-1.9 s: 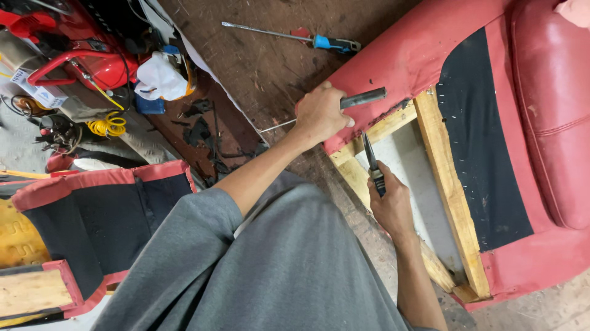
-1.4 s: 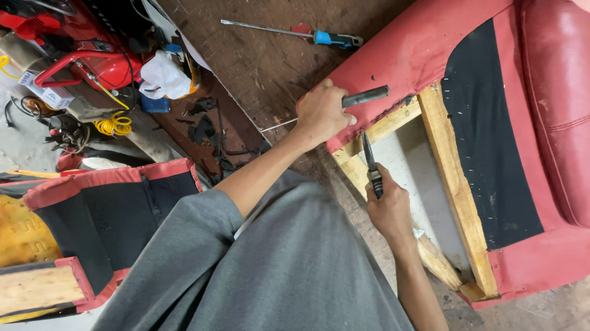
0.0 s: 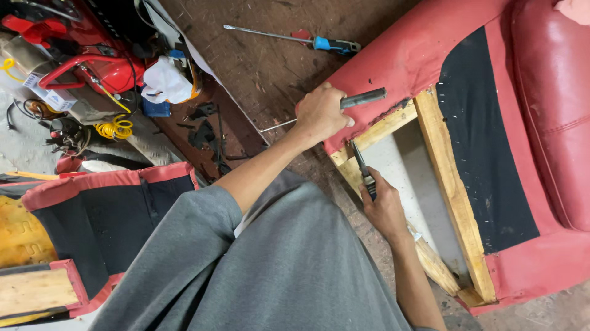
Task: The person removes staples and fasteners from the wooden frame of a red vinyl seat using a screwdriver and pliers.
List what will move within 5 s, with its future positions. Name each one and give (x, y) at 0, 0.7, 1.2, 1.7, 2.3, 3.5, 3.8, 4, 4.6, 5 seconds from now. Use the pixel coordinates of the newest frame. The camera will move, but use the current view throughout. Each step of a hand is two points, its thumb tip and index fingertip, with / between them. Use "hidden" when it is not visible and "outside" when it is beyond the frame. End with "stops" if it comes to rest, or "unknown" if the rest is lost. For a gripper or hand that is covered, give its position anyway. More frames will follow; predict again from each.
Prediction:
black-handled screwdriver: (328, 109) (327, 109) (328, 108) (326, 111) (326, 117) (324, 114) (322, 114) (320, 114) (320, 103) (279, 141)
needle-nose pliers: (365, 172) (366, 170) (367, 168) (364, 174) (366, 176) (365, 169) (361, 166) (362, 166) (351, 212) (343, 213)
left hand: (352, 126)/(341, 110) (352, 126)/(342, 108) (350, 124)/(340, 110) (348, 137)/(339, 115) (329, 147)/(341, 117) (333, 137)/(342, 111) (335, 132)/(340, 113) (329, 145)/(338, 115) (340, 131)/(334, 108) (301, 145)/(310, 140)
right hand: (361, 185)/(367, 167) (367, 188)/(371, 165) (362, 174)/(371, 165) (358, 186)/(365, 170) (360, 192)/(365, 175) (364, 184)/(371, 174) (355, 168)/(361, 163) (355, 168)/(362, 164) (345, 222)/(354, 209) (337, 222)/(346, 212)

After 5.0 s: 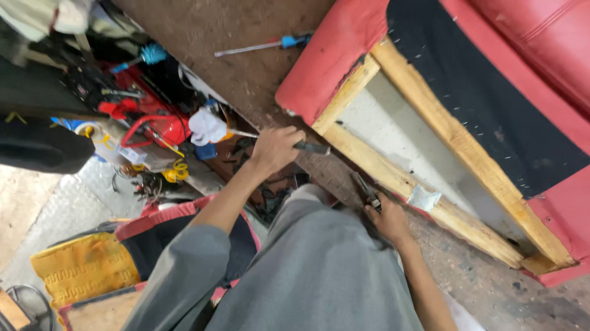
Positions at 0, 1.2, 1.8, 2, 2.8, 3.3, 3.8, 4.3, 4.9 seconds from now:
black-handled screwdriver: (280, 142) (275, 212) (290, 98) (312, 91) (316, 89) (315, 92) (315, 91) (318, 94) (306, 102)
needle-nose pliers: (371, 196) (377, 207) (371, 146) (369, 116) (366, 110) (365, 109) (369, 105) (370, 117) (356, 127)
left hand: (300, 140)/(306, 132) (284, 211)/(285, 195) (324, 82)/(302, 90) (345, 80)/(326, 81) (346, 81)/(329, 81) (345, 83)/(329, 82) (346, 82)/(329, 80) (347, 86)/(328, 80) (332, 112)/(332, 99)
right hand: (367, 206)/(374, 194) (375, 223)/(379, 205) (360, 163)/(363, 145) (359, 131)/(361, 113) (360, 126)/(362, 110) (365, 123)/(366, 108) (361, 114)/(369, 112) (361, 120)/(368, 116) (347, 136)/(353, 133)

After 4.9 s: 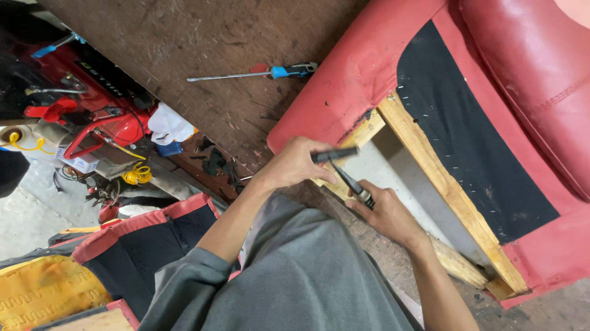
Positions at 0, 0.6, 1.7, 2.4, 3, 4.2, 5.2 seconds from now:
black-handled screwdriver: (304, 161) (223, 147) (229, 98) (293, 138) (293, 137) (311, 143) (307, 144)
needle-nose pliers: (358, 190) (373, 170) (339, 199) (362, 167) (361, 160) (368, 166) (366, 174)
left hand: (334, 178)/(335, 160) (255, 132)/(248, 125) (255, 86)/(247, 86) (326, 127)/(308, 123) (326, 130)/(309, 123) (346, 139)/(341, 134) (343, 140)/(337, 135)
right hand: (348, 202)/(353, 194) (360, 184)/(361, 172) (340, 208)/(340, 188) (358, 179)/(363, 165) (354, 169)/(361, 167) (359, 183)/(359, 171) (353, 183)/(357, 174)

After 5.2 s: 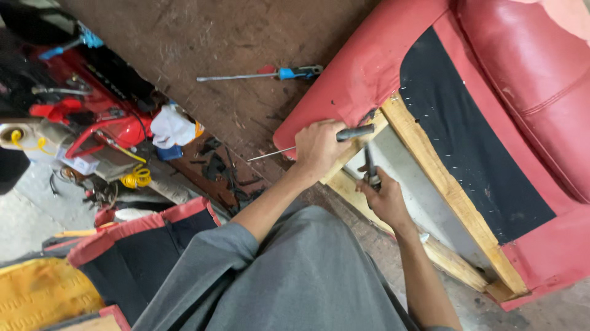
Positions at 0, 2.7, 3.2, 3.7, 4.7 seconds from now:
black-handled screwdriver: (315, 143) hidden (368, 167) (329, 133) (408, 197)
needle-nose pliers: (372, 172) (403, 278) (389, 268) (390, 172) (418, 228)
left hand: (350, 138)/(344, 134) (344, 168)/(343, 158) (384, 169)/(382, 158) (363, 128)/(350, 117) (431, 219)/(432, 203)
right hand: (360, 181)/(362, 172) (393, 280)/(399, 273) (378, 267)/(383, 258) (379, 186)/(386, 176) (403, 229)/(405, 221)

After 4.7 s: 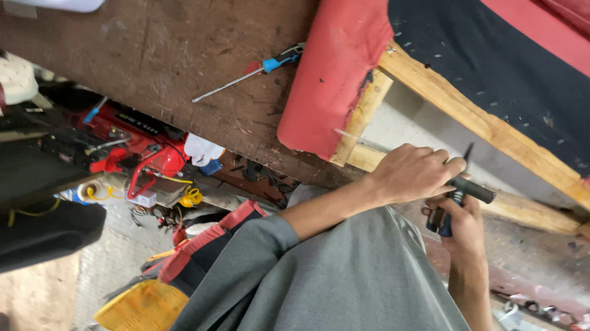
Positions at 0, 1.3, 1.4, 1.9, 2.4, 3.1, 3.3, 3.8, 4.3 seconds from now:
black-handled screwdriver: (419, 165) (424, 148) (424, 146) (428, 140) (411, 135) (412, 171) (354, 156) (320, 131) (319, 127)
needle-nose pliers: (455, 191) (486, 203) (542, 232) (524, 215) (516, 208) (483, 204) (442, 183) (386, 131) (384, 120)
left hand: (455, 181)/(450, 162) (451, 164)/(453, 149) (453, 162)/(455, 147) (446, 148)/(454, 142) (431, 134)/(433, 132) (442, 184)/(444, 175) (391, 143)/(380, 139) (351, 120)/(328, 117) (348, 111)/(328, 116)
right hand: (438, 198)/(438, 188) (481, 224)/(533, 196) (502, 234)/(561, 224) (500, 225)/(559, 205) (488, 217)/(543, 192) (464, 224)/(481, 191) (427, 204)/(440, 173) (395, 147)/(383, 121) (386, 131)/(387, 115)

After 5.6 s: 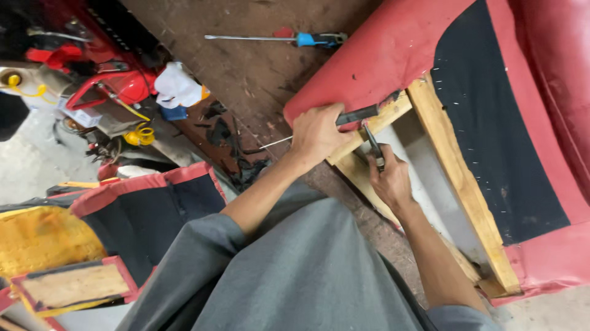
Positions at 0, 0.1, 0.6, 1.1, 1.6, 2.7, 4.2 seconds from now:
needle-nose pliers: (375, 149) (374, 150) (385, 197) (380, 152) (382, 148) (377, 151) (370, 176)
left hand: (353, 133)/(336, 122) (352, 134)/(336, 122) (352, 132)/(335, 119) (351, 128)/(339, 127) (353, 128)/(339, 127) (351, 120)/(340, 116) (354, 134)/(354, 118)
right hand: (369, 156)/(375, 148) (368, 161)/(374, 152) (377, 212)/(382, 197) (372, 170)/(377, 155) (378, 164)/(386, 145) (366, 167)/(373, 148) (356, 187)/(364, 175)

